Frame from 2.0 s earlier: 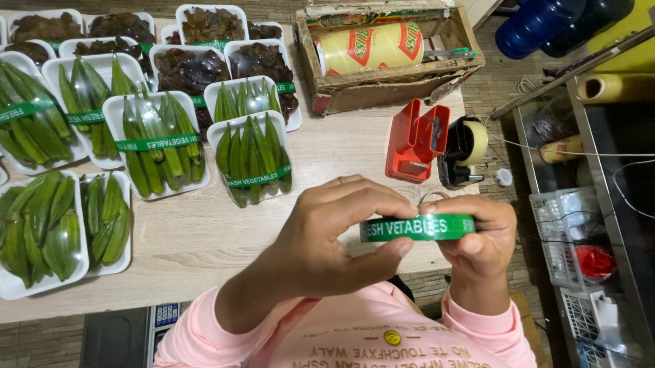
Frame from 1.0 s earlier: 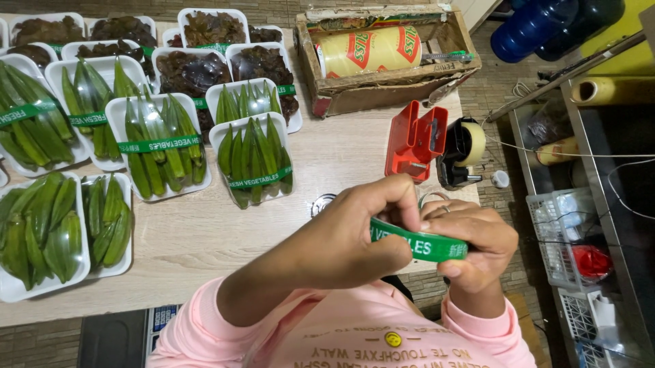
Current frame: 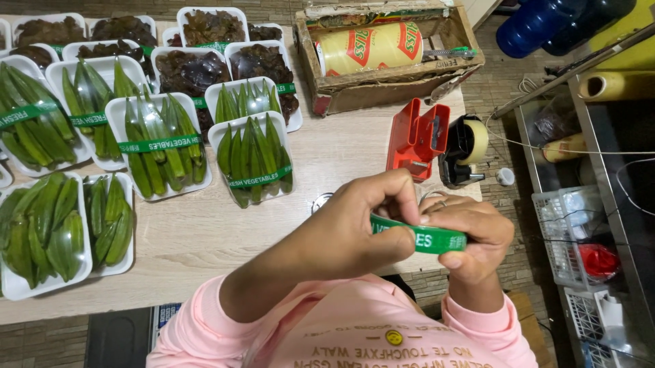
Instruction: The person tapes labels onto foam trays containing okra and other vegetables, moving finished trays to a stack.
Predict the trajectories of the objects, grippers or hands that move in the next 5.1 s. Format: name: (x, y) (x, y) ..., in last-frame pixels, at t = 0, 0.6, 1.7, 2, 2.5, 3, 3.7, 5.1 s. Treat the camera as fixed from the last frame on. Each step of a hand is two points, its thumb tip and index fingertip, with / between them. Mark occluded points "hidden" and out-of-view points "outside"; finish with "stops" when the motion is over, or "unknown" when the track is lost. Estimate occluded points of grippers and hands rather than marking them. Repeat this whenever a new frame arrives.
green printed tape roll: (418, 236) (416, 233) (416, 236) (413, 235) (412, 239) (416, 239) (437, 251) (437, 240)
left hand: (405, 240)/(410, 227) (402, 241)/(406, 223) (391, 237)/(412, 227) (398, 240)/(404, 228) (391, 242)/(409, 226) (377, 241)/(404, 224) (435, 279)/(427, 265) (430, 267)/(429, 241)
right hand: (445, 259)/(426, 222) (441, 254)/(422, 219) (447, 256)/(426, 221) (438, 256)/(420, 221) (439, 261)/(419, 224) (446, 260)/(424, 223) (484, 263)/(443, 235) (478, 257)/(447, 224)

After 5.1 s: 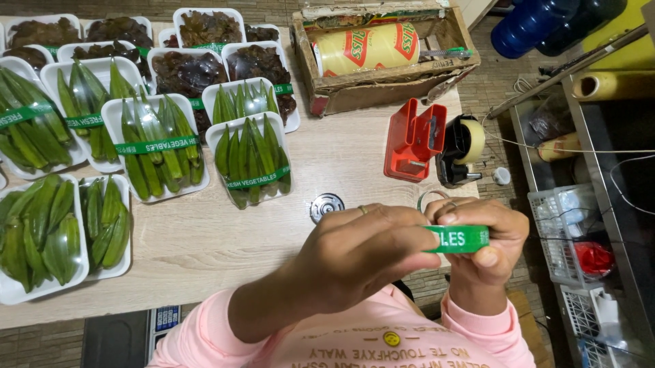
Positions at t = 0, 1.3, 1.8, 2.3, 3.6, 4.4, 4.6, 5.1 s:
green printed tape roll: (438, 239) (464, 216) (446, 220) (443, 241) (464, 220) (450, 194) (444, 188) (410, 180)
left hand: (432, 265)/(431, 240) (421, 262)/(430, 215) (433, 272)/(440, 216) (436, 300)/(453, 223) (447, 279)/(447, 254) (444, 258)/(442, 209) (436, 249)/(436, 219) (399, 191)/(402, 174)
right hand: (479, 255)/(447, 223) (525, 198)/(488, 187) (498, 192)/(455, 192) (510, 211)/(464, 212) (503, 173)/(464, 186) (462, 168)/(442, 169) (458, 168)/(439, 175) (429, 186)/(409, 182)

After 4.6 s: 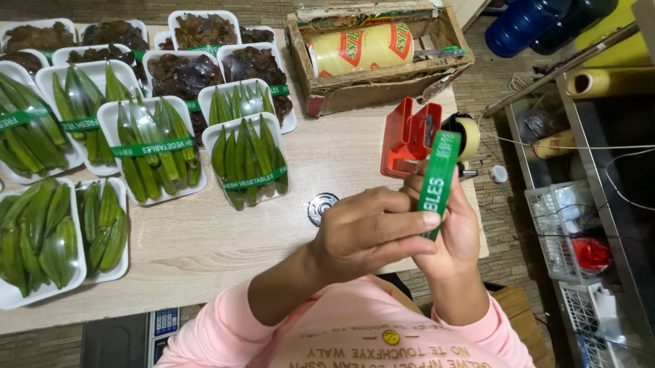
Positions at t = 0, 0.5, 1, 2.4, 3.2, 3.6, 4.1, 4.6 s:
green printed tape roll: (437, 186) (403, 178) (396, 164) (418, 179) (425, 179) (418, 177) (406, 175) (399, 181)
left hand: (430, 246)/(428, 216) (391, 189)/(394, 172) (381, 168)/(370, 125) (406, 213)/(386, 204) (402, 224)/(402, 210) (402, 228)/(389, 208) (395, 223)/(386, 207) (395, 242)/(391, 203)
right hand: (451, 166)/(432, 173) (423, 185)/(403, 180) (436, 194)/(405, 180) (437, 209)/(431, 175) (421, 226)/(407, 194) (431, 215)/(401, 216) (411, 223)/(386, 219) (409, 235)/(376, 224)

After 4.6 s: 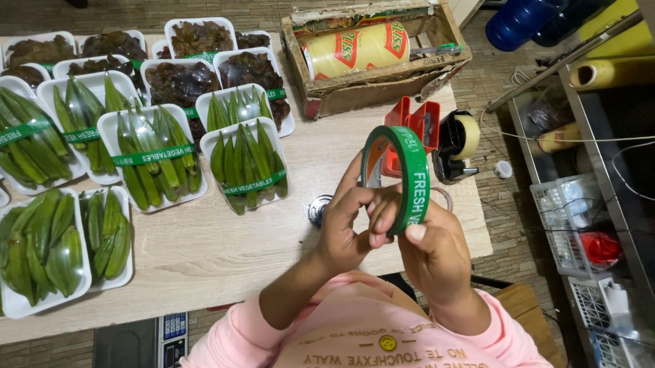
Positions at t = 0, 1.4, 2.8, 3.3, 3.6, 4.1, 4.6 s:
green printed tape roll: (395, 181) (391, 184) (392, 175) (383, 164) (388, 204) (387, 171) (392, 168)
left hand: (392, 242)/(388, 203) (384, 238)/(382, 192) (378, 234)/(383, 196) (341, 180)/(356, 189) (351, 170)/(351, 207) (376, 179)/(376, 173) (362, 193)/(359, 188)
right hand: (406, 235)/(373, 224) (403, 241)/(375, 234) (386, 240)/(373, 208) (404, 220)/(393, 230) (436, 200)/(401, 176) (387, 207)/(374, 198) (379, 213)/(378, 201)

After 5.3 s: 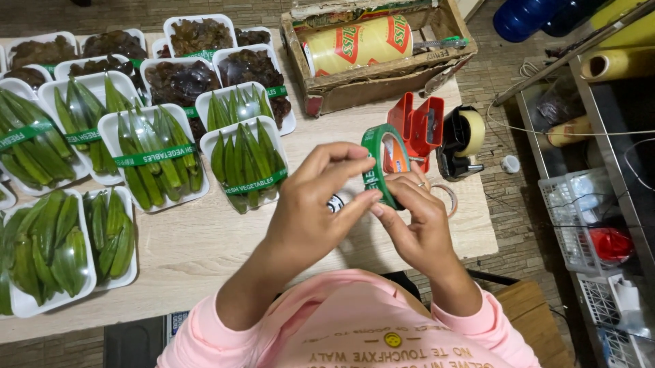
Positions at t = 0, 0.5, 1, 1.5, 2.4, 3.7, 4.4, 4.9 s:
green printed tape roll: (386, 166) (363, 171) (368, 160) (354, 174) (311, 180) (361, 186) (406, 159) (431, 130)
black tape dispenser hub: (333, 203) (333, 203) (333, 203) (333, 203) (320, 217) (346, 194) (403, 163) (436, 125)
left hand: (376, 193)/(374, 161) (356, 176)/(355, 179) (364, 191)/(373, 169) (370, 235)/(350, 136) (332, 217)/(295, 146) (358, 202)/(352, 148) (398, 200)/(409, 119) (427, 159)/(430, 100)
right hand: (373, 206)/(373, 195) (352, 208)/(352, 199) (357, 194)/(355, 180) (351, 213)/(346, 197) (322, 229)/(324, 207) (377, 200)/(372, 161) (430, 170)/(412, 141) (446, 137)/(436, 119)

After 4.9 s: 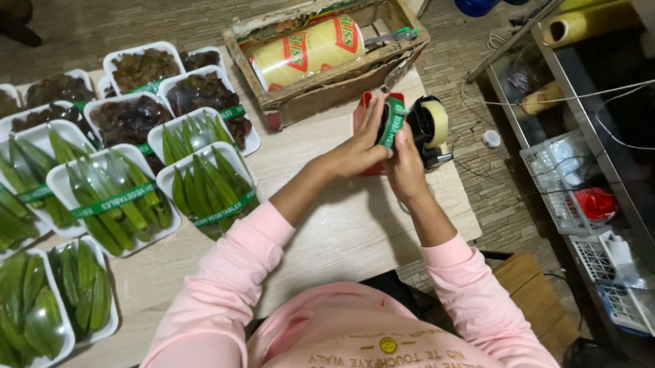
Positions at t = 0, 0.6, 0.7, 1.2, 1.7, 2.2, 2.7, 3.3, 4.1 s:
green printed tape roll: (391, 125) (382, 123) (388, 124) (409, 114) (409, 109) (390, 97) (387, 105) (387, 101) (386, 100)
black tape dispenser hub: (384, 125) (374, 123) (378, 124) (400, 118) (398, 109) (383, 97) (381, 104) stops
left hand: (392, 155)/(386, 95) (392, 160)/(382, 82) (395, 163)/(392, 85) (428, 150)/(394, 79) (401, 133)/(402, 76) (382, 113)/(387, 74) (382, 118)/(387, 86) (377, 121)/(381, 88) (380, 121)/(379, 83)
right hand: (407, 129)/(395, 113) (389, 143)/(390, 114) (393, 144)/(392, 119) (419, 118)/(408, 111) (418, 94)/(411, 96) (396, 81)/(388, 88) (395, 89)/(392, 97) (386, 100)/(386, 91) (382, 107)/(386, 84)

